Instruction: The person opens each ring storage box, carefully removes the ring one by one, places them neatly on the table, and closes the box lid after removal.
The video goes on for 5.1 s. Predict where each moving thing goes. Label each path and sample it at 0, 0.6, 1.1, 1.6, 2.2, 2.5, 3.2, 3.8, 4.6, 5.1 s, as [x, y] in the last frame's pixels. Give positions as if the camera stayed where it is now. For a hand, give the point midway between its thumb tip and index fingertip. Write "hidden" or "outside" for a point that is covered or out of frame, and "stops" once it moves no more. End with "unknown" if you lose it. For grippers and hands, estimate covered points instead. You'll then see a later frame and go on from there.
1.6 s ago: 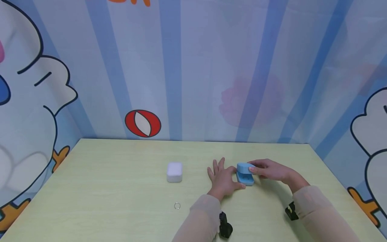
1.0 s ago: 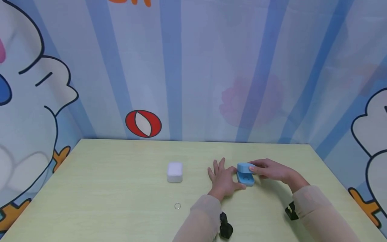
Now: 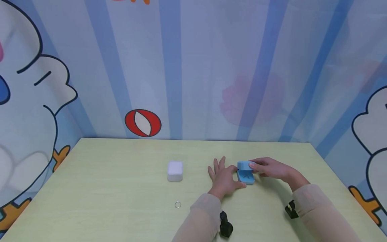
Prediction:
right hand: [244, 160] [244, 160] [244, 159] [245, 159] [245, 160] [246, 162] [247, 166] [245, 169] [242, 174] [243, 174]

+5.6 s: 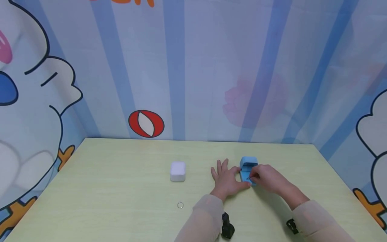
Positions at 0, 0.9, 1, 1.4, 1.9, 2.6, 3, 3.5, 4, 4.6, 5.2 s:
thin dark metal ring: [249, 179] [250, 178] [250, 178] [250, 177] [250, 177] [251, 178] [252, 179] [253, 181] [253, 184] [254, 187] [255, 191]
right hand: [246, 174] [246, 174] [246, 174] [246, 173] [247, 173] [248, 173] [248, 174] [249, 177] [249, 179] [250, 181] [250, 185]

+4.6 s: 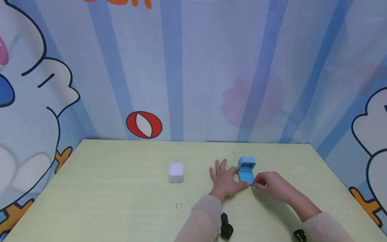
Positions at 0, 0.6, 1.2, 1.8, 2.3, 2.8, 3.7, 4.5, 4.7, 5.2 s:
thin dark metal ring: [252, 187] [253, 191] [253, 197] [253, 202] [253, 203] stops
right hand: [248, 181] [248, 185] [248, 191] [248, 194] [248, 196] [247, 197] [247, 195] [244, 186] [244, 183] [243, 178]

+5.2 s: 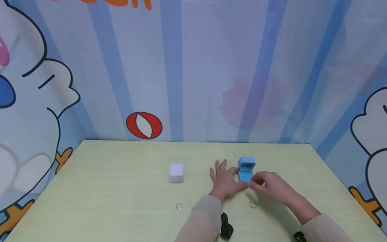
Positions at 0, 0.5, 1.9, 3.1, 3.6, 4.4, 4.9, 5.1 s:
right hand: [243, 178] [244, 174] [251, 157] [247, 153] [244, 153] [242, 155] stops

